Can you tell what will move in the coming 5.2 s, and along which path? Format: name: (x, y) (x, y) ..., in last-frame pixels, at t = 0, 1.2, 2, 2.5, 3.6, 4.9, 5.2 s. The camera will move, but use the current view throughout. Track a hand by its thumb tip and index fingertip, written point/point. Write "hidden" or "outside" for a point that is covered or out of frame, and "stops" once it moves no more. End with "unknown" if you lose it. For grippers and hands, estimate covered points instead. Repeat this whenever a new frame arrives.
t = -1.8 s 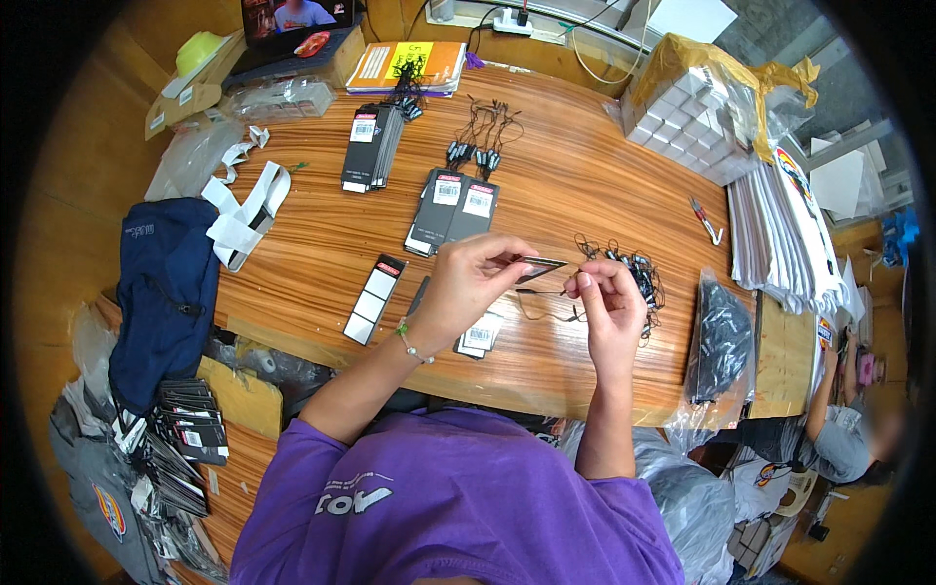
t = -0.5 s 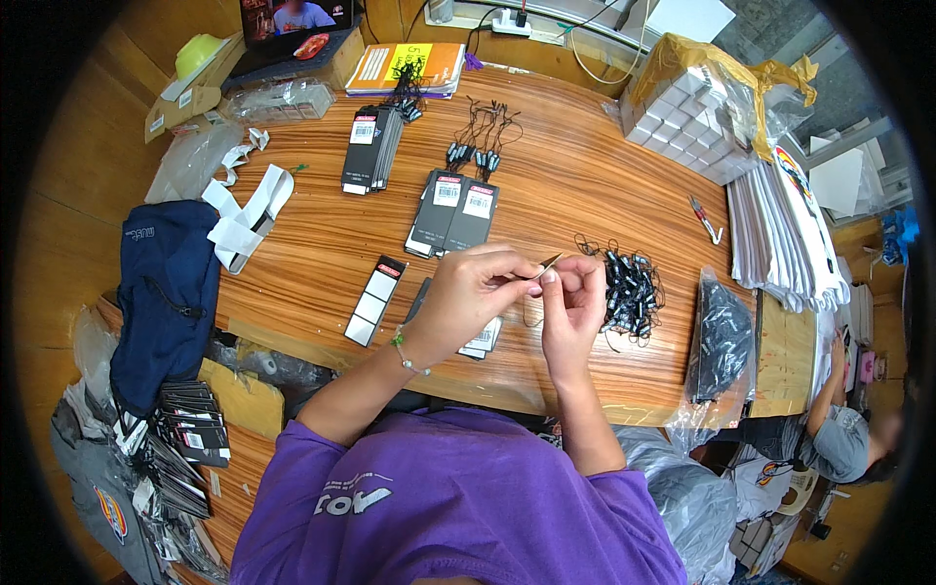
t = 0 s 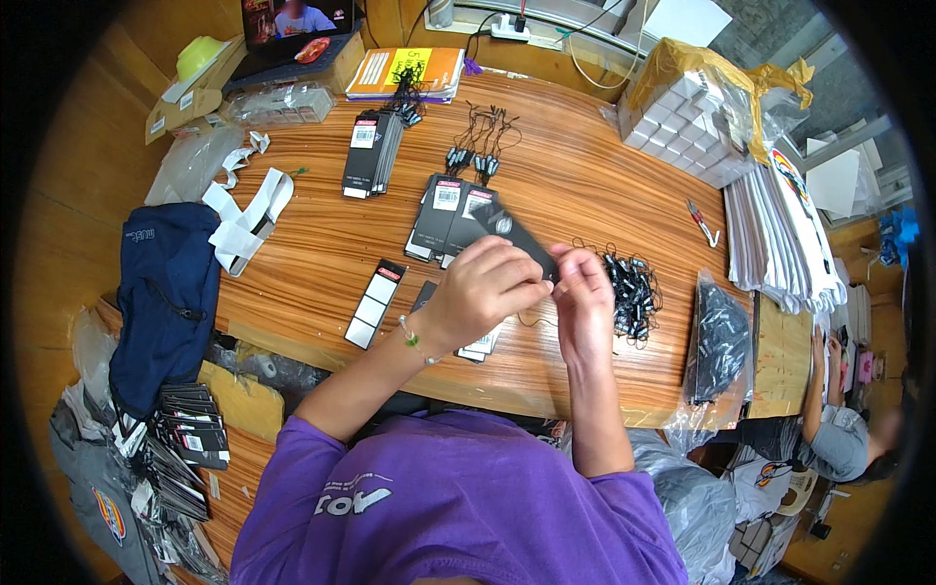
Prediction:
black hang tag with barcode label: (515, 238) (495, 265) (478, 283) (442, 258) (486, 267) (448, 249) (452, 266)
black string with plastic seal: (553, 290) (514, 238) (466, 219) (464, 208) (491, 209) (446, 214) (443, 223)
black and white size strip: (374, 303) (374, 302) (432, 251) (390, 175) (469, 242) hidden hidden
left hand: (530, 296)/(540, 287) (377, 285)/(376, 265) (432, 231)/(433, 211) (443, 227)/(454, 208) (480, 259)/(456, 212) (435, 214)/(432, 204) (434, 221)/(433, 214)
right hand: (578, 260)/(572, 257) (524, 204)/(516, 179) (463, 221)/(464, 196) (474, 195)/(462, 192) (556, 162)/(539, 160) (459, 213)/(466, 202) (447, 222)/(458, 206)

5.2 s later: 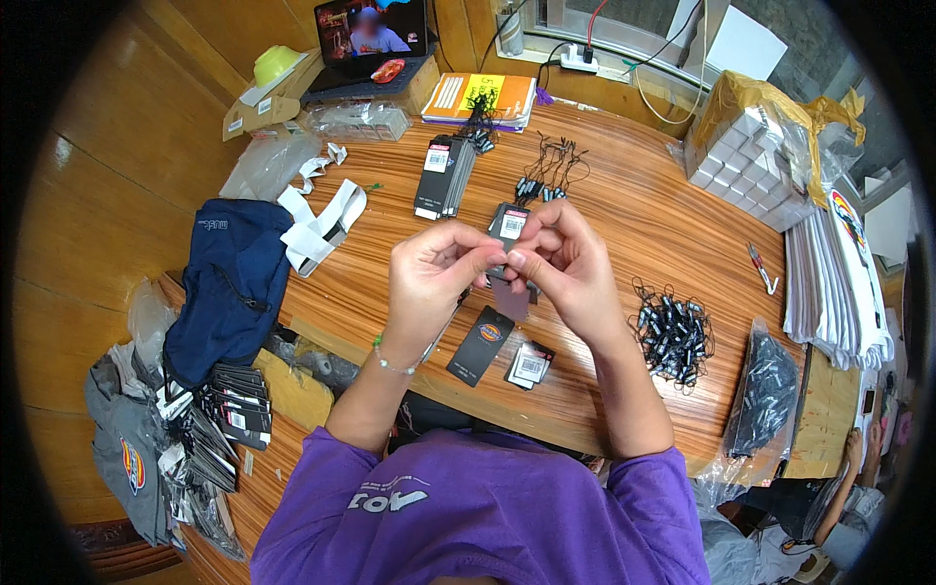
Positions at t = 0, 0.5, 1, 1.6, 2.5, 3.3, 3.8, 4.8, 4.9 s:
black hang tag with barcode label: (510, 295) (501, 304) (520, 268) (489, 266) (501, 241) stops
black string with plastic seal: (505, 254) (514, 250) (532, 216) (557, 198) (539, 186) hidden hidden hidden hidden
black hang tag with logo: (480, 345) (480, 345) (480, 345) (480, 345) (480, 345) (477, 351) (475, 350) (528, 366) (530, 369)
left hand: (497, 252)/(496, 245) (500, 248)/(499, 233) (537, 278)/(521, 244) (491, 247)/(507, 218) (476, 245)/(477, 207) (482, 342)/(495, 304) (486, 339)/(485, 317) (523, 347)/(530, 323) (525, 350)/(533, 328)
right hand: (508, 254)/(520, 240) (506, 265)/(494, 271) (530, 213)/(498, 224) (602, 146)/(585, 154) (552, 129)/(547, 142) (538, 367)/(553, 343) (543, 353)/(549, 345) (666, 383)/(669, 380) (662, 378)/(668, 377)

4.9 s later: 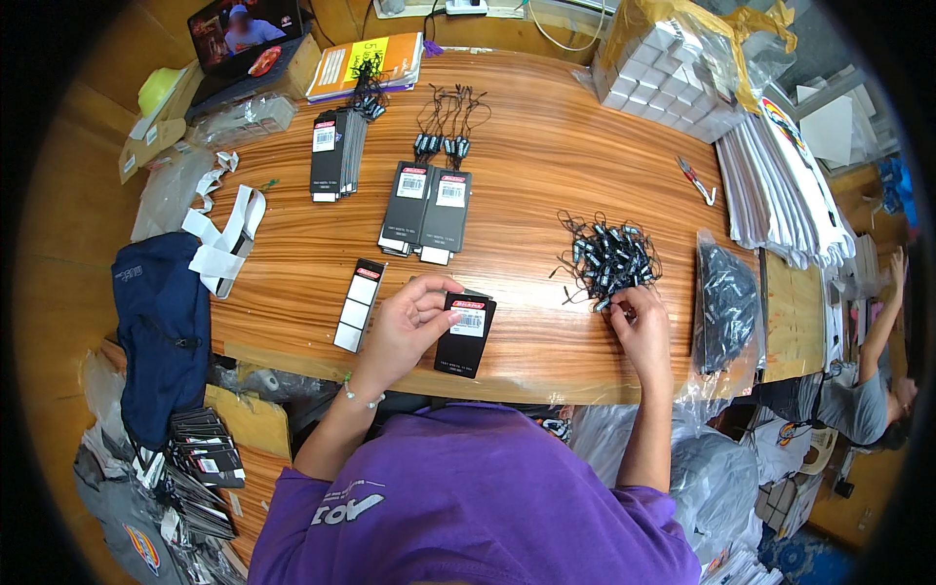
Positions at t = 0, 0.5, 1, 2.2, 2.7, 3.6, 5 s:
black hang tag with logo: (465, 335) (461, 338) (462, 339) (485, 302) (476, 309) (447, 301) (432, 247)
small barcode tag: (468, 317) (464, 321) (466, 325) (491, 292) (481, 300) (445, 300) (426, 244)
black string with plastic seal: hidden (610, 296) (657, 282) (504, 244) (498, 254) (484, 254) (514, 252)
left hand: (456, 315)/(459, 289) (456, 319)/(456, 293) (457, 321)/(463, 299) (488, 283)/(501, 261) (478, 295)/(497, 271) (440, 299)/(456, 280) (421, 240)/(413, 208)
right hand: (613, 309)/(619, 306) (605, 300)/(612, 293) (667, 286)/(670, 274) (512, 242)/(509, 228) (516, 254)/(521, 245) (565, 235)/(571, 233) (515, 225)/(530, 200)

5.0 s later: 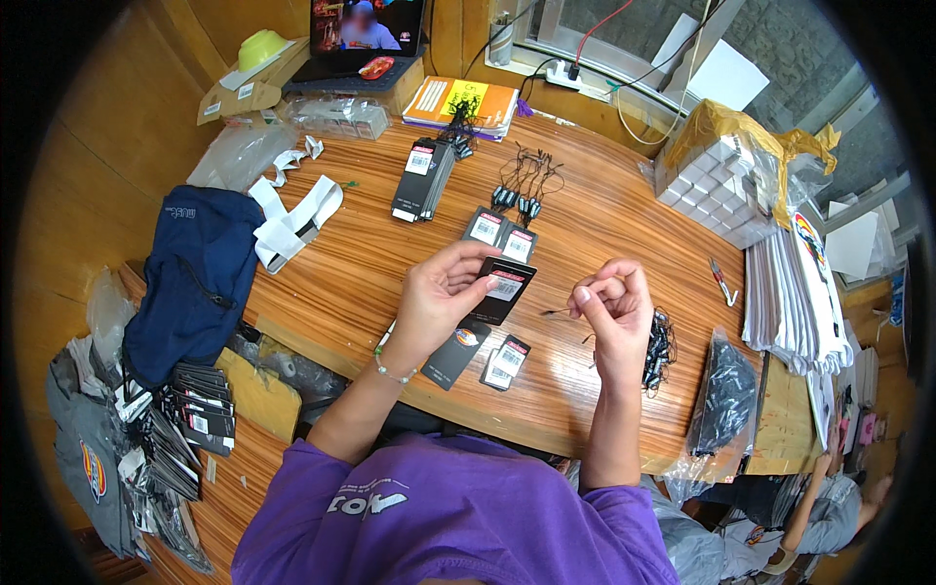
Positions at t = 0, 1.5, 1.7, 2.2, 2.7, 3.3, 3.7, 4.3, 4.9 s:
black hang tag with logo: (500, 290) (509, 290) (516, 272) (518, 287) (555, 274) (527, 293) (516, 287) hidden hidden
black string with plastic seal: (573, 312) (526, 300) (519, 316) (556, 280) (551, 270) (532, 277) (506, 250) (506, 245) (504, 235)
black and white size strip: (404, 323) (404, 323) (404, 323) (404, 323) (404, 323) (407, 320) (461, 263) (488, 253) (471, 225)
left hand: (497, 281)/(497, 252) (512, 299)/(519, 279) (509, 300)/(526, 287) (509, 299)/(525, 285) (429, 307)/(441, 265) (417, 303)/(415, 289) (458, 247)/(455, 230) (486, 258)/(489, 241) (480, 257)/(496, 239)
right hand: (580, 290)/(596, 272) (536, 287)/(540, 286) (535, 292)/(540, 266) (627, 244)/(618, 241) (584, 225)/(580, 219) (560, 229)/(554, 215) (506, 256)/(516, 239) (514, 249)/(529, 233) (518, 238)/(508, 223)

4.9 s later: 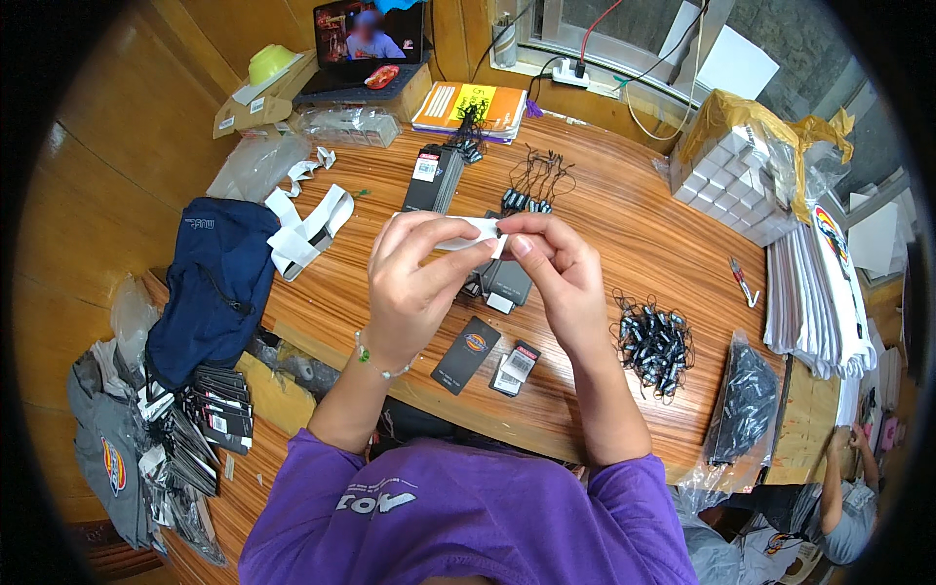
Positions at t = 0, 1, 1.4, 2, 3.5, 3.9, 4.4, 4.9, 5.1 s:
black hang tag with logo: hidden (488, 314) (513, 306) (494, 281) (491, 280) (546, 266) (537, 278) (498, 275) (510, 272)
small barcode tag: hidden hidden hidden hidden hidden (550, 255) (542, 259) (505, 255) (514, 253)
black string with plastic seal: (500, 240) (513, 269) (533, 242) (501, 249) (497, 240) (582, 189) (575, 194) (558, 223) (553, 203)
black and white size strip: (465, 231) (446, 230) (515, 296) (493, 281) hidden hidden hidden hidden hidden
left hand: (476, 263)/(490, 245) (482, 292)/(479, 290) (508, 284)/(513, 262) (477, 257)/(481, 240) (494, 235)/(494, 233) (531, 246)/(510, 209) (532, 251)/(522, 212) (503, 254)/(513, 228) (513, 255)/(519, 234)
right hand: (513, 242)/(504, 228) (581, 219)/(563, 218) (592, 207)/(580, 204) (533, 236)/(533, 220) (496, 264)/(503, 243) (590, 191)/(554, 213) (574, 193)/(537, 205) (594, 170)/(574, 179) (592, 127)/(582, 143)

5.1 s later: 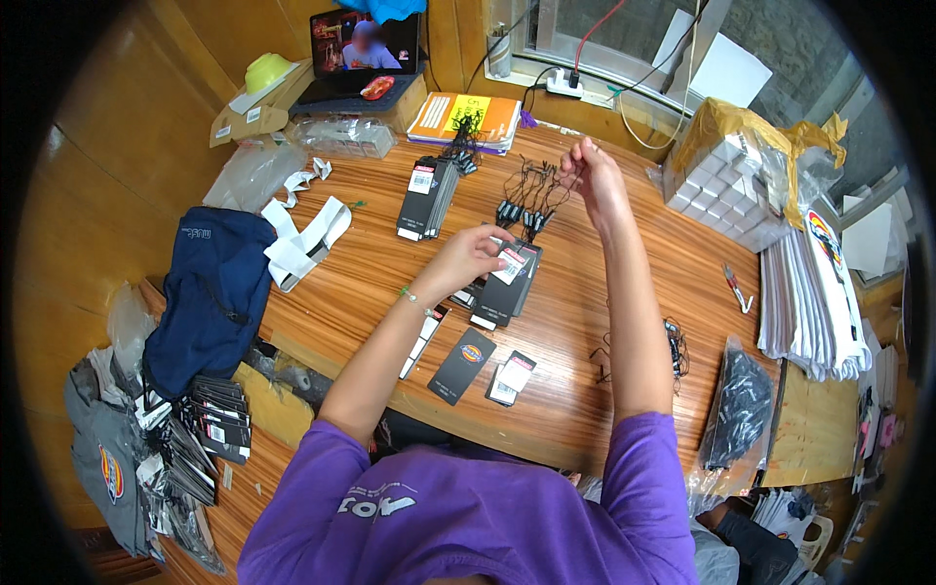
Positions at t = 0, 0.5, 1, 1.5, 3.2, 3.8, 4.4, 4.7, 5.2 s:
black hang tag with logo: (462, 366) (462, 366) (462, 366) (458, 370) (499, 386) (513, 388) (548, 340) (522, 329) (520, 294)
small barcode tag: (513, 376) (513, 376) (513, 376) (516, 372) (502, 377) (517, 383) (555, 340) (528, 327) (527, 286)
black string with plastic seal: hidden hidden hidden hidden (664, 399) (700, 371) (557, 300) (580, 261) (540, 315)
left hand: (508, 266)/(514, 246) (510, 255)/(507, 219) (433, 340)/(434, 315) (456, 374)/(468, 328) (488, 365)/(491, 346) (506, 374)/(515, 363) (547, 333)/(556, 321) (522, 316)/(530, 303) (517, 284)/(524, 269)
right hand: (586, 138)/(576, 155) (555, 145)/(555, 163) (564, 159)/(572, 156) (521, 380)/(536, 356) (670, 406)/(670, 398) (692, 372)/(700, 363) (570, 297)/(568, 287) (623, 261)/(613, 243) (608, 238)/(610, 231)

